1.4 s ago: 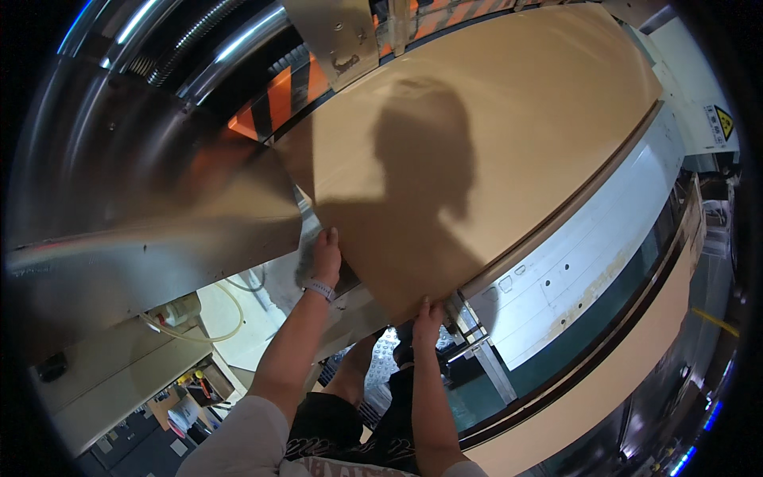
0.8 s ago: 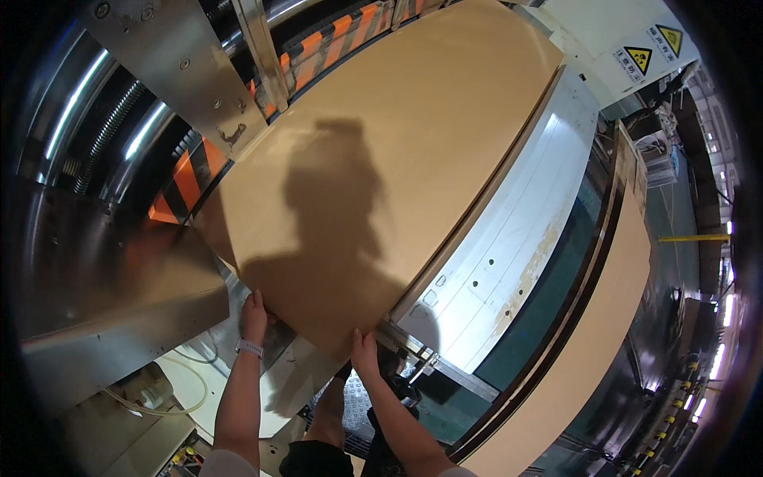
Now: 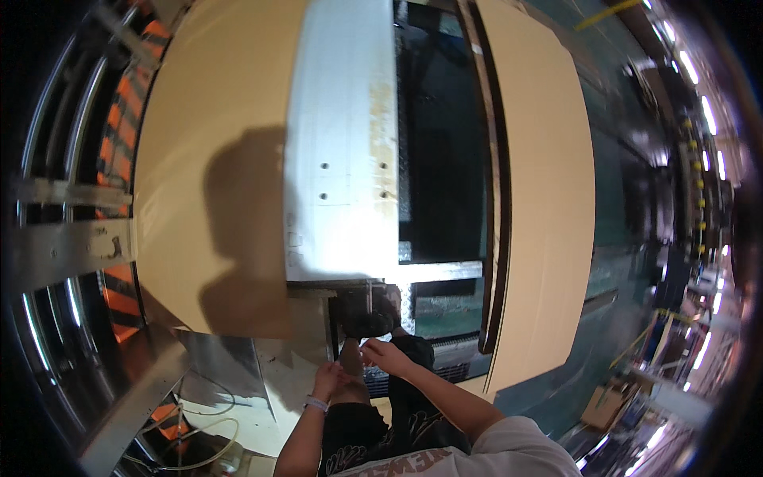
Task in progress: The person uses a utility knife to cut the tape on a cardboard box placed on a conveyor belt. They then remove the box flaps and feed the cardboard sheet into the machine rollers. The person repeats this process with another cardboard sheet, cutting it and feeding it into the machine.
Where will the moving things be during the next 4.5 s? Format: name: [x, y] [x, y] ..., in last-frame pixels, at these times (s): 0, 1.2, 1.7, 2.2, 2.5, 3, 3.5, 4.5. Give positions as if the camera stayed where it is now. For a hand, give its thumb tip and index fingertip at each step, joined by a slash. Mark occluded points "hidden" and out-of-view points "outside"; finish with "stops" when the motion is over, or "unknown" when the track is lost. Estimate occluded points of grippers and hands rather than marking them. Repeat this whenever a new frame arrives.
stack of creased brown cardboard sheets: [546, 197] [553, 263] [529, 248] [509, 216] [455, 186] [448, 153] [430, 146] [298, 107]
left hand: [335, 360]/[341, 366] [468, 333]/[461, 332] [423, 302]/[414, 293] [371, 333]/[355, 314] [337, 327]/[325, 311] [318, 304]/[309, 306] [341, 295]/[334, 282] outside
right hand: [364, 349]/[364, 349] [455, 388]/[441, 388] [521, 357]/[516, 355] [499, 363]/[487, 361] [497, 321]/[486, 322] [549, 337]/[546, 331] [554, 425]/[630, 341] outside/[181, 472]

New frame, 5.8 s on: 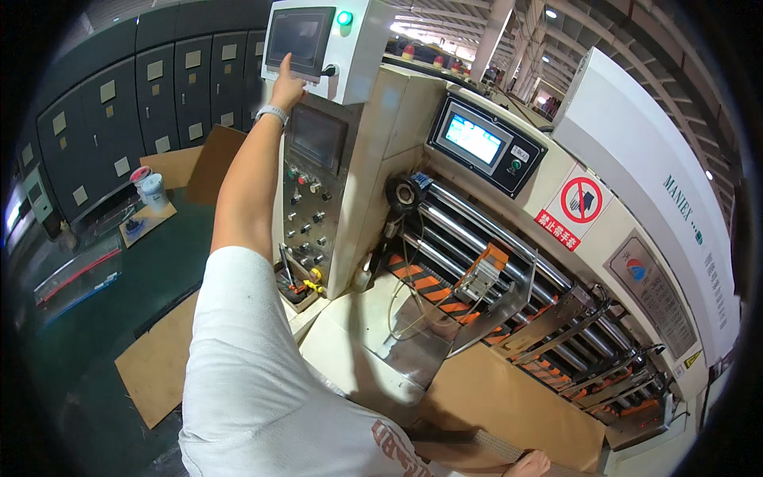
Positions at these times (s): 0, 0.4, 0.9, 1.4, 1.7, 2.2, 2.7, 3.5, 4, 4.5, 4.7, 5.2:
stack of creased brown cardboard sheets: [489, 457] [476, 450] [460, 448] [545, 461] [555, 471] [531, 448] [522, 434] [543, 401] [546, 392] [548, 401] stops
left hand: [305, 81]/[289, 55] [306, 70]/[288, 50] [303, 74]/[293, 49] [402, 350]/[412, 340] [443, 447]/[454, 435] [461, 418]/[472, 411] [461, 368]/[461, 372] [510, 342]/[512, 351] [501, 357]/[501, 361] [500, 353]/[498, 357] stops
right hand: [536, 449]/[532, 455] [537, 454]/[532, 459] [538, 453]/[533, 457] [528, 448]/[526, 450] [527, 449]/[525, 451] [432, 474]/[424, 464] outside [499, 461]/[486, 461] [519, 446]/[510, 440] [510, 437]/[498, 437] [512, 436]/[500, 437] [501, 442]/[493, 439]

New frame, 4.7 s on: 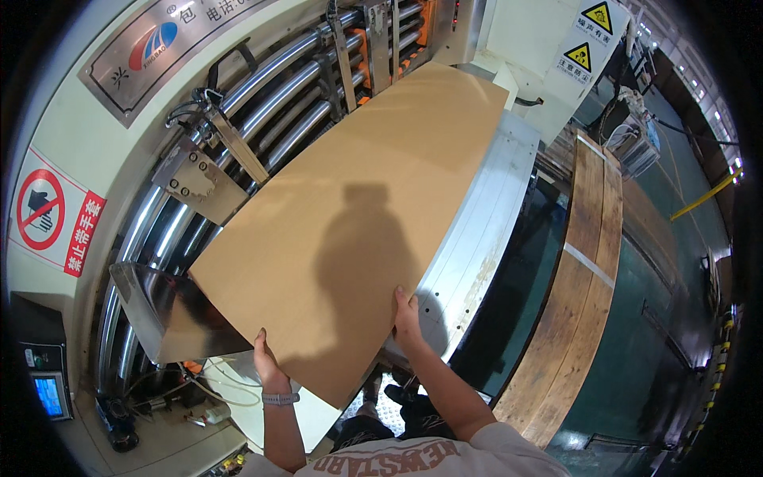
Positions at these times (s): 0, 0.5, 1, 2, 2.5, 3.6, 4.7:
stack of creased brown cardboard sheets: [358, 215] [354, 216] [351, 218] [343, 231] [341, 235] [347, 228] [349, 232]
left hand: [261, 332]/[267, 319] [262, 329]/[271, 317] [264, 322]/[274, 310] [273, 321]/[283, 313] stops
right hand: [400, 287]/[397, 290] [405, 294]/[400, 295] [453, 378]/[448, 381] [438, 404]/[437, 404] [440, 405]/[439, 406] [358, 353]/[363, 355] [356, 348]/[350, 354]

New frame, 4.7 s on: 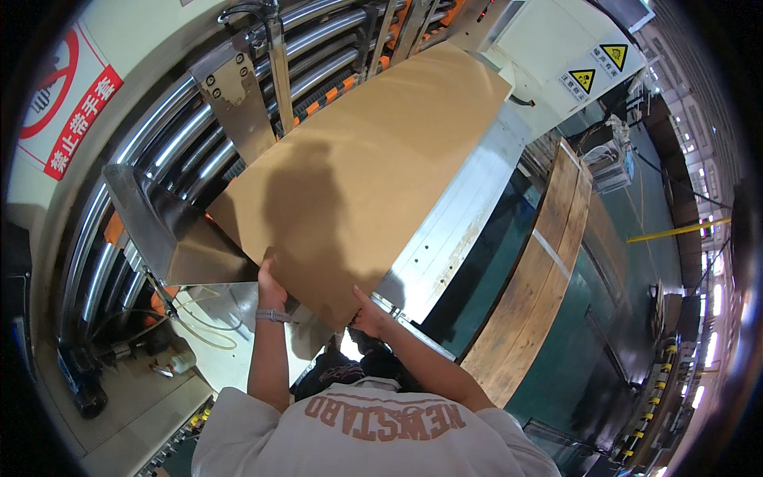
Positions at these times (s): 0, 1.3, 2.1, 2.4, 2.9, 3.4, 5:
stack of creased brown cardboard sheets: [364, 173] [365, 173] [362, 177] [363, 178] [364, 178] [364, 179] [430, 206]
left hand: [270, 256]/[283, 250] [272, 263]/[282, 261] [270, 264]/[281, 263] [271, 263]/[281, 261] [272, 264]/[281, 264] [272, 263]/[282, 264] [386, 331]/[388, 340]

